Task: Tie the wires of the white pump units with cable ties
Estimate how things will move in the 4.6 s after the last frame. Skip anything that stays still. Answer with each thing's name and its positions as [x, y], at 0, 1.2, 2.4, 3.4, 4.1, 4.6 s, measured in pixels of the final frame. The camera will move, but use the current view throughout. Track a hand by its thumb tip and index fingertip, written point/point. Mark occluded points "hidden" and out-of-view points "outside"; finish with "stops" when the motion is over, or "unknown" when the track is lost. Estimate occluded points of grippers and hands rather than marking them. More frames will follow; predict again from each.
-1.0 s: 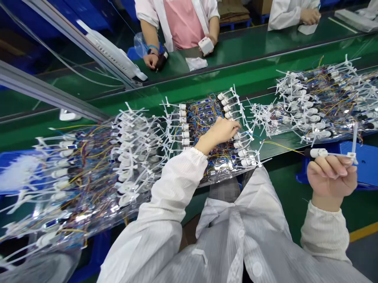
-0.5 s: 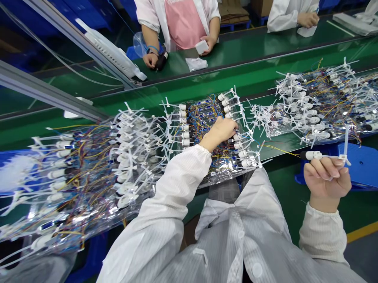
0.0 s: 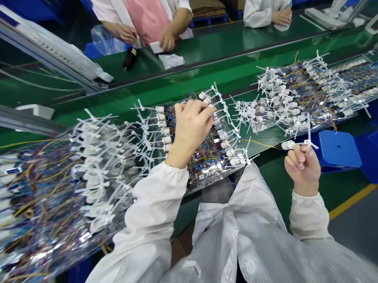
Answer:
white pump unit with colored wires and cable ties: [288, 145] [301, 146] [295, 153] [306, 170] [289, 166] [260, 172]
left hand: [211, 116]/[217, 111] [216, 131]/[217, 129] [197, 118]/[190, 112] [156, 140]/[134, 129] [174, 150]/[170, 145] [221, 191]/[216, 180]
right hand: [310, 153]/[304, 153] [330, 154]/[322, 154] [328, 156]/[324, 157] [343, 167]/[348, 161] [335, 158]/[323, 145] [279, 167]/[271, 157]

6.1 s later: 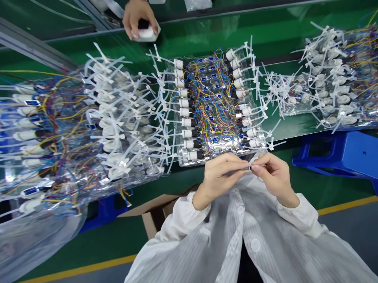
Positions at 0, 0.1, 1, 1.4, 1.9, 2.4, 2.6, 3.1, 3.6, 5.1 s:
white pump unit with colored wires and cable ties: hidden hidden hidden [294, 153] [239, 93] [246, 103] [246, 107] [246, 103] stops
left hand: [250, 173]/[252, 164] [251, 173]/[254, 166] [259, 177]/[263, 172] [255, 108]/[257, 110] [230, 101]/[233, 97] [226, 92]/[231, 93] [217, 82]/[224, 83] [241, 97]/[246, 92] [228, 78]/[227, 86] [227, 76]/[225, 86]
right hand: [250, 166]/[253, 168] [251, 168]/[254, 169] [259, 169]/[258, 171] [314, 144]/[312, 144] [241, 64]/[252, 72] [244, 98]/[243, 102] [242, 106]/[243, 110] [273, 79]/[269, 79] [256, 86]/[261, 82] [260, 75]/[276, 70]

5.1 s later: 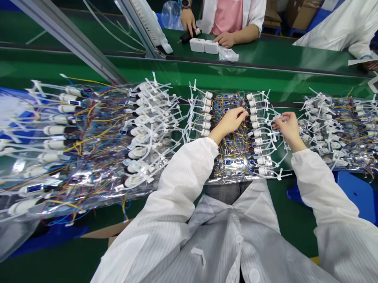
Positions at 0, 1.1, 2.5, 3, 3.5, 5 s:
white pump unit with colored wires and cable ties: [255, 125] [257, 125] [287, 119] [287, 122] [278, 124] [297, 112]
left hand: [247, 113]/[244, 119] [253, 121]/[259, 119] [249, 110]/[249, 116] [255, 127]/[252, 120] [253, 122]/[251, 120] [254, 124]/[246, 125]
right hand: [272, 116]/[283, 114] [276, 125]/[267, 122] [318, 112]/[314, 113] [312, 115]/[311, 117] [300, 119]/[298, 120] [340, 102]/[341, 109]

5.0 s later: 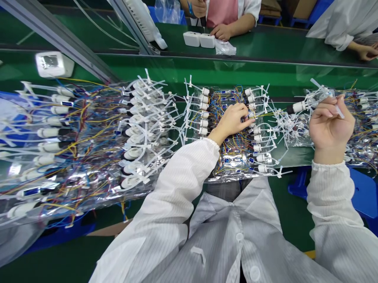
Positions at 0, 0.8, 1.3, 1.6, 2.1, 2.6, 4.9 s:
left hand: [253, 120]/[244, 122] [252, 114]/[242, 119] [245, 116]/[235, 118] [251, 115]/[235, 118] [242, 102]/[238, 116] [242, 102]/[243, 108] [229, 104]/[234, 102]
right hand: [344, 94]/[344, 102] [324, 114]/[325, 112] [346, 91]/[358, 75] [346, 94]/[354, 79] [346, 100]/[352, 88] [343, 102]/[350, 91] unknown

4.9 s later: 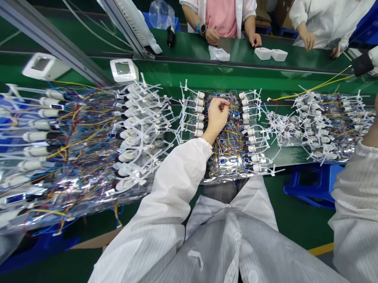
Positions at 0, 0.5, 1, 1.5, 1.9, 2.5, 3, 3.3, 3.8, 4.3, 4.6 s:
white pump unit with colored wires and cable ties: hidden hidden [354, 103] [332, 133] [323, 143] [302, 158] [316, 171] [321, 168] [354, 170] outside [285, 190]
left hand: [225, 106]/[229, 105] [240, 121]/[243, 120] [245, 122]/[244, 122] [247, 122]/[245, 121] [243, 118]/[243, 114] [240, 119]/[244, 116] [262, 124]/[258, 117] [270, 125]/[260, 119] [278, 103]/[270, 99] [352, 164]/[332, 152] [276, 213]/[279, 201]

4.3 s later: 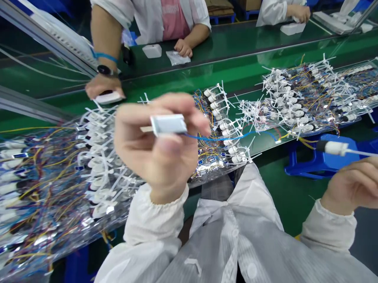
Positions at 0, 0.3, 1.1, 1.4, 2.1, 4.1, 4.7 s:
white pump unit with colored wires and cable ties: [334, 148] [250, 173] hidden hidden hidden [268, 200] [213, 98]
left hand: [185, 136]/[186, 128] [241, 198]/[243, 186] [231, 192]/[229, 185] [231, 189]/[228, 185] [229, 188]/[227, 184] [230, 192]/[237, 187] [213, 119]/[215, 120]

